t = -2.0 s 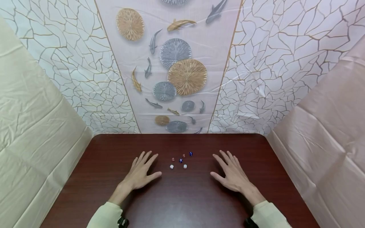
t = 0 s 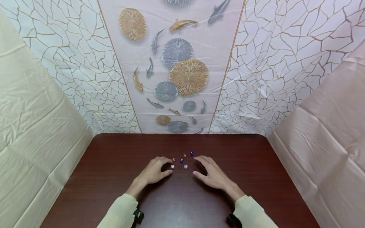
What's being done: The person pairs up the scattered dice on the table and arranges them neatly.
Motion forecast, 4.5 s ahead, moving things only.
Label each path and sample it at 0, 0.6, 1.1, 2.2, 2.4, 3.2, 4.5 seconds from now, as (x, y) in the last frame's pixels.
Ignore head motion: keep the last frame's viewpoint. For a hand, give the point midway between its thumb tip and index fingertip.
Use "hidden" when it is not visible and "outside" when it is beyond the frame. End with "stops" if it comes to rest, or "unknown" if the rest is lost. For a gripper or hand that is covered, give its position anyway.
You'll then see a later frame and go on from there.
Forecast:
white die: (172, 167) (172, 167) (172, 167) (173, 170) (174, 172) (177, 182) (182, 191)
left hand: (176, 165) (176, 166) (177, 165) (177, 170) (178, 171) (181, 182) (185, 192)
right hand: (197, 164) (194, 165) (191, 166) stops

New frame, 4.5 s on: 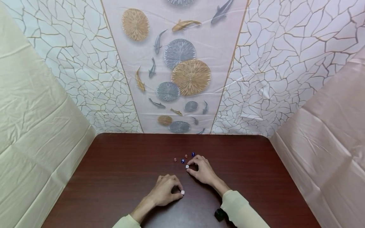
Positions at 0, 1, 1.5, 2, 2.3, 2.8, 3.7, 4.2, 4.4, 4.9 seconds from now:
white die: (188, 167) (187, 167) (189, 166) (190, 167) (190, 168) (189, 175) (189, 190) (188, 193) stops
right hand: (190, 167) (190, 167) (191, 166) (193, 167) (193, 168) (193, 175) (192, 190) (191, 193) stops

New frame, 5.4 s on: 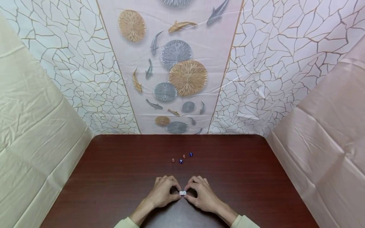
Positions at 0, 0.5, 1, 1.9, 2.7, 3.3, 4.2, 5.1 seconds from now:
left hand: (185, 194) (185, 194) (185, 194) (183, 182) (177, 163) (176, 158) stops

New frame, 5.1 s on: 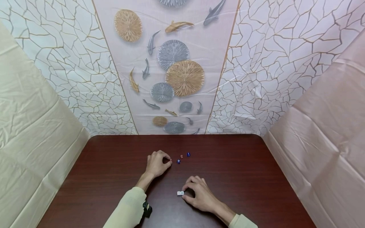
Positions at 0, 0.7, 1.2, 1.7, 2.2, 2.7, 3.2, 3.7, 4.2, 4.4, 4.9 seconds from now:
red die: (171, 160) (171, 160) (169, 161) (167, 164) (170, 173) (174, 182) (177, 184) stops
left hand: (175, 160) (175, 160) (173, 161) (171, 164) (175, 173) (179, 183) (182, 184) stops

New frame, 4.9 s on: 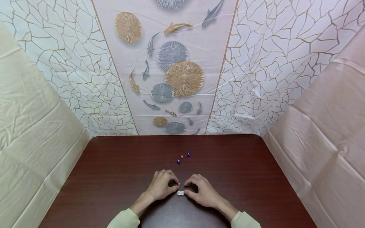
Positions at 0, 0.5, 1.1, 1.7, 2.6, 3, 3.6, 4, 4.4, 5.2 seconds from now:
red die: (182, 156) (182, 156) (182, 156) (182, 156) (182, 156) (181, 156) (182, 156) (184, 156) (186, 158) (184, 172)
right hand: (188, 188) (191, 172) (191, 160) (189, 156) (185, 156) (185, 156) (185, 156) (187, 156) (189, 159) (188, 173)

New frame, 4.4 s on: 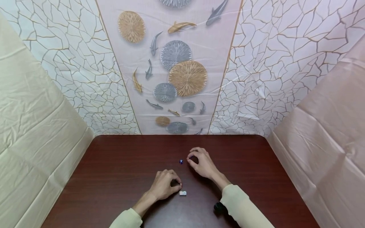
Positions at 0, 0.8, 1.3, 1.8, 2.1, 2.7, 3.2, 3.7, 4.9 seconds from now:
red die: (188, 158) (186, 172) (186, 179) (185, 184) stops
left hand: (185, 184) (185, 184) (185, 184) (185, 184) (185, 184) (185, 184) (185, 184) (185, 184) (181, 174)
right hand: (191, 159) (190, 173) (190, 179) (188, 183) stops

